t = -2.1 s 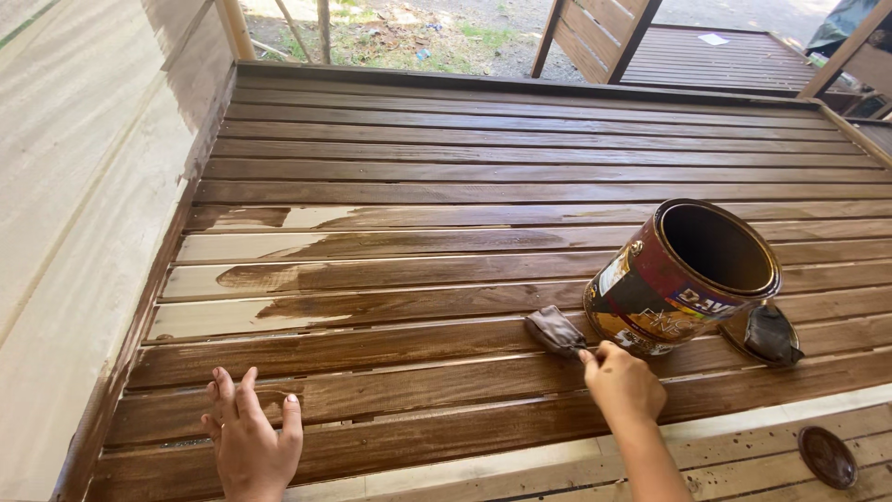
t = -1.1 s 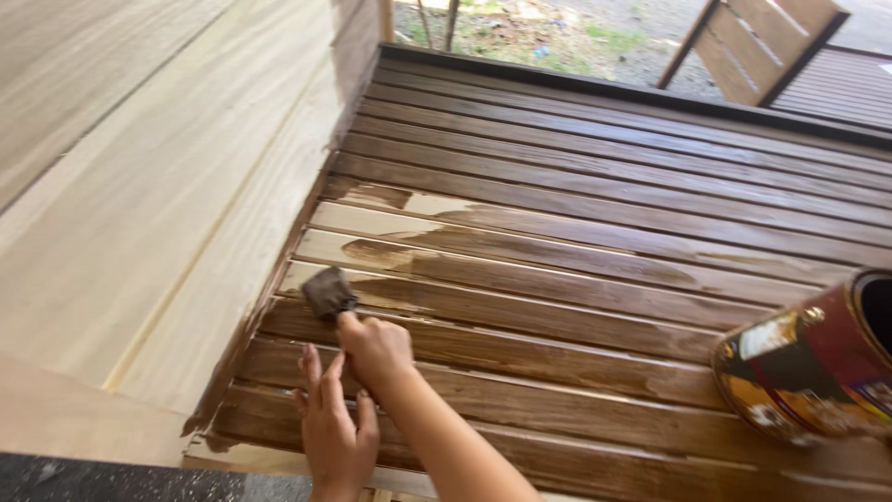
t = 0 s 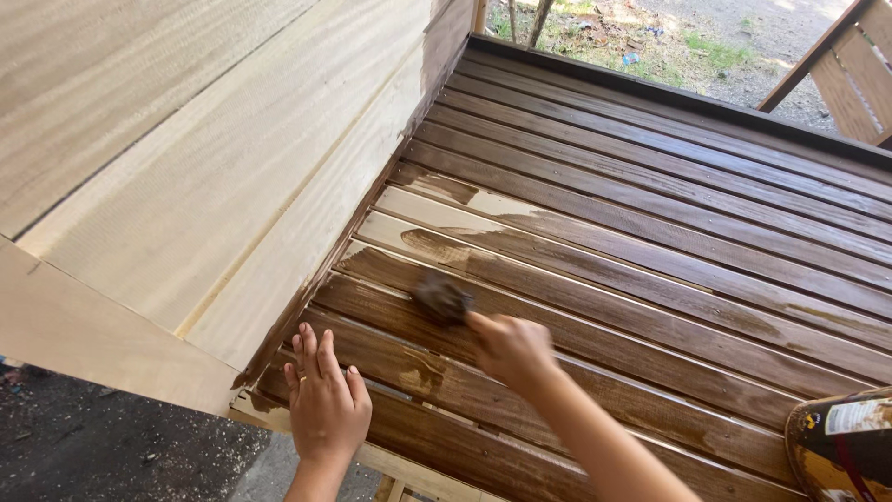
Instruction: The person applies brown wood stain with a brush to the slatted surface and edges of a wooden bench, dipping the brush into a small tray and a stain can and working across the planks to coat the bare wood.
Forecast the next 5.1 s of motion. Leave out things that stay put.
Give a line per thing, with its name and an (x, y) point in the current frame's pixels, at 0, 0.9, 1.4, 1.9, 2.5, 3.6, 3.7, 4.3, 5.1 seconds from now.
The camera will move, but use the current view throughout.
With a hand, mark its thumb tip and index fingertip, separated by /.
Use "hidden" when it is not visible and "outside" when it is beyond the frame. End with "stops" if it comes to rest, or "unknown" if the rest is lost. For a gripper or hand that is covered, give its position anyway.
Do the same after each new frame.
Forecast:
paintbrush with yellow and black handle: (460, 312) (386, 318) (516, 396) (431, 365) (537, 424) (552, 424) (505, 390) outside (695, 453)
left hand: (350, 365)/(322, 331) (341, 353)/(311, 314) (346, 353)/(317, 314) (328, 355)/(295, 318) (340, 362)/(304, 321) (351, 361)/(322, 321) (350, 360)/(322, 320) (348, 363)/(319, 324) (376, 365)/(349, 323)
right hand: (481, 335)/(471, 319) (405, 335)/(404, 323) (533, 420)/(529, 405) (451, 386)/(452, 381) (581, 455)/(569, 437) (586, 453)/(582, 441) (541, 421)/(536, 404) outside (708, 479)/(722, 451)

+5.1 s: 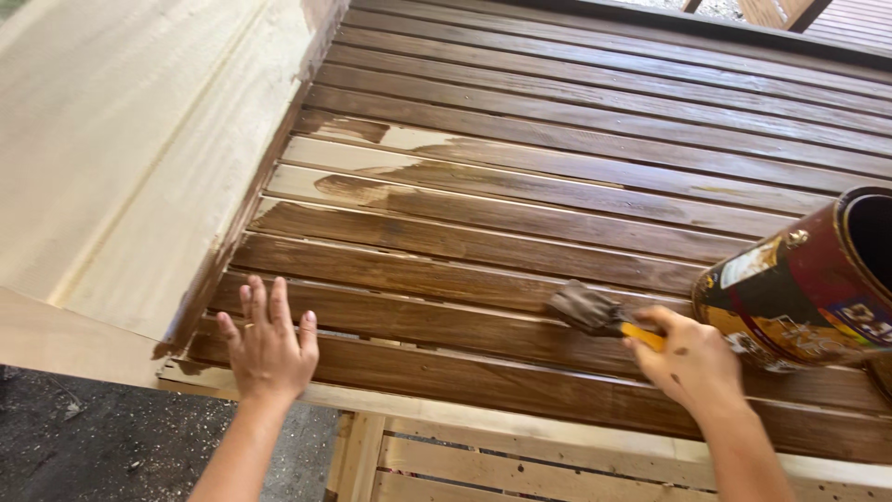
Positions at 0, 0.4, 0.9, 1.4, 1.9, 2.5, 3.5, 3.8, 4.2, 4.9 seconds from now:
paintbrush with yellow and black handle: (615, 323) (390, 223) (304, 224) (288, 237) (281, 245) (293, 227) (259, 253) (231, 287) (236, 308) (258, 252)
left hand: (310, 308)/(275, 273) (290, 310)/(258, 276) (279, 312)/(244, 276) (256, 311)/(205, 282) (257, 308)/(207, 277) (250, 313)/(201, 281) (269, 335)/(225, 297) (240, 330)/(195, 294) (225, 355)/(184, 312) (254, 309)/(221, 261)
right hand: (625, 342)/(637, 317) (410, 234)/(412, 236) (332, 215)/(329, 223) (313, 244)/(313, 250) (307, 263)/(309, 269) (302, 238)/(303, 244) (278, 267)/(280, 263) (258, 299)/(251, 287) (260, 324)/(252, 313) (284, 261)/(284, 262)

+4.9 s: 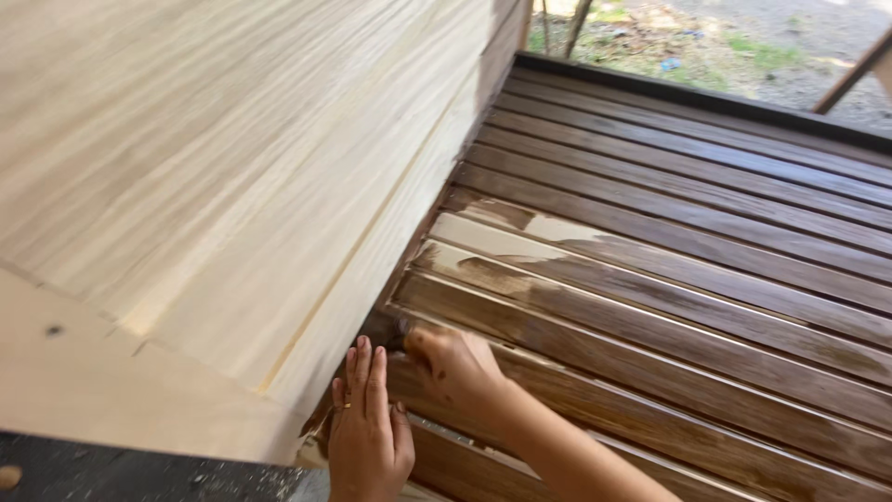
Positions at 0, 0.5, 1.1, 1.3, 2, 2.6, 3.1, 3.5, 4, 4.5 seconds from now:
paintbrush with yellow and black handle: (397, 335) (674, 418) outside outside outside outside outside outside (562, 226) (473, 212)
left hand: (394, 405)/(374, 349) (586, 380)/(565, 322) outside/(884, 414) outside outside outside (861, 464)/(831, 404) (690, 410)/(670, 360) (467, 336)/(455, 297) (452, 319)/(442, 280)
right hand: (421, 350)/(419, 350) (680, 438)/(698, 436) outside outside outside outside outside outside (587, 227)/(584, 221) (481, 195)/(482, 216)

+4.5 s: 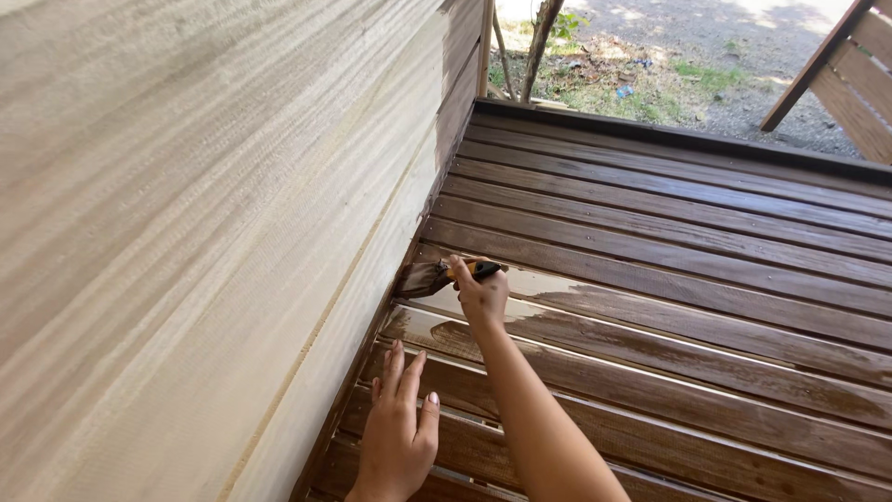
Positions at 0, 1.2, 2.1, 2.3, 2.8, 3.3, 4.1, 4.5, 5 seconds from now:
paintbrush with yellow and black handle: (446, 272) (696, 344) (719, 377) (727, 379) (469, 299) (455, 313) (513, 335) (512, 332) (616, 356)
left hand: (431, 397)/(418, 352) (446, 372)/(432, 340) (447, 378)/(433, 346) (442, 377)/(427, 342) (397, 396)/(384, 361) (387, 412)/(372, 375) (396, 406)/(383, 371) (393, 414)/(383, 375) (439, 404)/(423, 367)
right hand: (452, 254)/(455, 275) (713, 329)/(719, 343) (740, 391)/(734, 378) (747, 390)/(736, 384) (479, 290)/(472, 295) (462, 297)/(465, 314) (529, 321)/(526, 334) (527, 314)/(523, 328) (626, 338)/(632, 349)

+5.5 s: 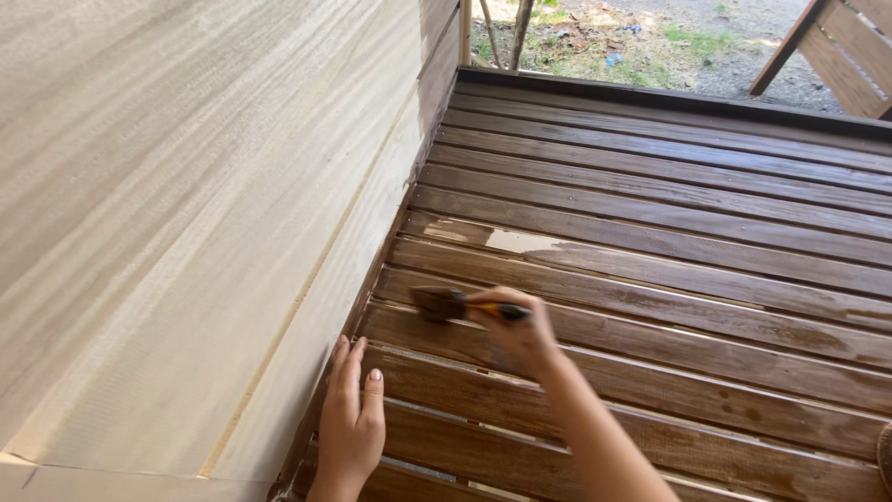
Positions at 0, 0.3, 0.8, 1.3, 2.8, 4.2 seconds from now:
paintbrush with yellow and black handle: (466, 305) (471, 309) (405, 299) (598, 351) (427, 313) (341, 439)
left hand: (375, 368)/(361, 338) (396, 367)/(381, 336) (381, 371)/(366, 340) (390, 400)/(353, 366) (368, 420)/(341, 384) (308, 489)/(281, 435)
right hand: (472, 314)/(470, 304) (485, 321)/(478, 309) (410, 308)/(404, 297) (609, 368)/(605, 357) (427, 313)/(426, 312) (345, 447)/(347, 440)

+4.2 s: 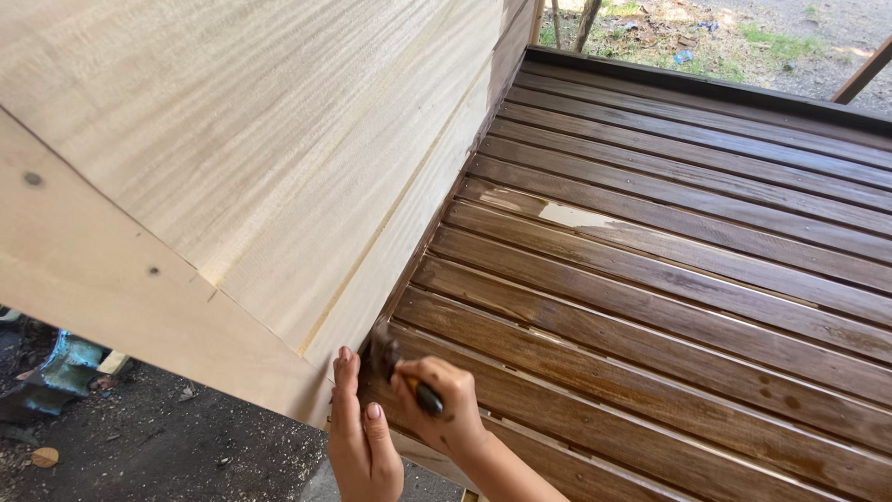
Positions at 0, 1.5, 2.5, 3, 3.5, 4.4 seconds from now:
paintbrush with yellow and black handle: (396, 370) (816, 457) (567, 348) (699, 413) (694, 406) (630, 449)
left hand: (369, 402)/(348, 355) (466, 369)/(444, 326) (469, 368)/(447, 326) (539, 385)/(521, 338) (575, 392)/(558, 343) (533, 369)/(529, 333)
right hand: (399, 377)/(401, 371) (841, 450)/(845, 452) (579, 369)/(571, 355) (709, 437)/(707, 416) (682, 432)/(681, 420) (628, 491)/(633, 482)

